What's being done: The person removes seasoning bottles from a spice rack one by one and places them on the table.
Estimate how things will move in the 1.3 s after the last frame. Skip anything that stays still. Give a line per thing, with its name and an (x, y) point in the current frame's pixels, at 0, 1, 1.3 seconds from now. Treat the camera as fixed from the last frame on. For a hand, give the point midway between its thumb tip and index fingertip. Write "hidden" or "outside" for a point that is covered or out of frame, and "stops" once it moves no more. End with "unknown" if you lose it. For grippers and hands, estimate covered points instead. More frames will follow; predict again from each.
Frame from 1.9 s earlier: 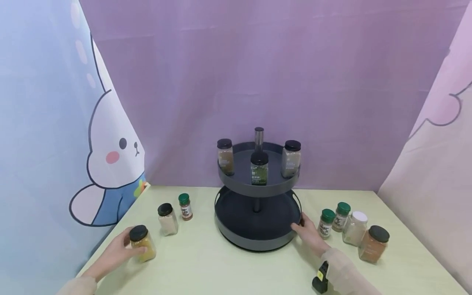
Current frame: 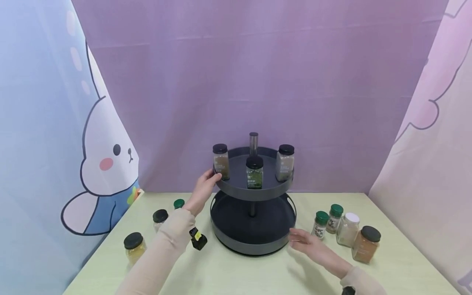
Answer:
right hand: (289, 236) (295, 149) unknown

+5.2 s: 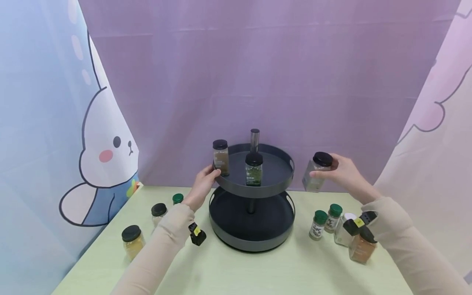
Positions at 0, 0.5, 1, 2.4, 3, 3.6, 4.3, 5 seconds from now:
black-lidded jar of gray seasoning: (318, 172) (323, 195) (327, 214) (334, 244) (336, 246) stops
right hand: (312, 167) (317, 190) (321, 208) (329, 238) (332, 239) (333, 239) (334, 231) (313, 191)

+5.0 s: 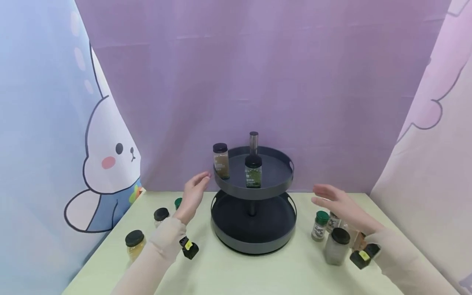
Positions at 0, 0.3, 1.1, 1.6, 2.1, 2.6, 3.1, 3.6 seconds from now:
left hand: (207, 175) (204, 179) (204, 183) (206, 169) (211, 155) (215, 147) (220, 154) unknown
right hand: (313, 192) (302, 174) (289, 165) unknown

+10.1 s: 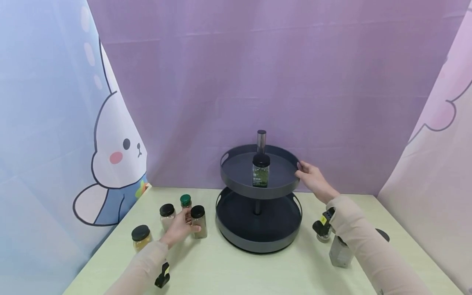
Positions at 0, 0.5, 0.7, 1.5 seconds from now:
left hand: (195, 219) (196, 209) (197, 201) (231, 173)

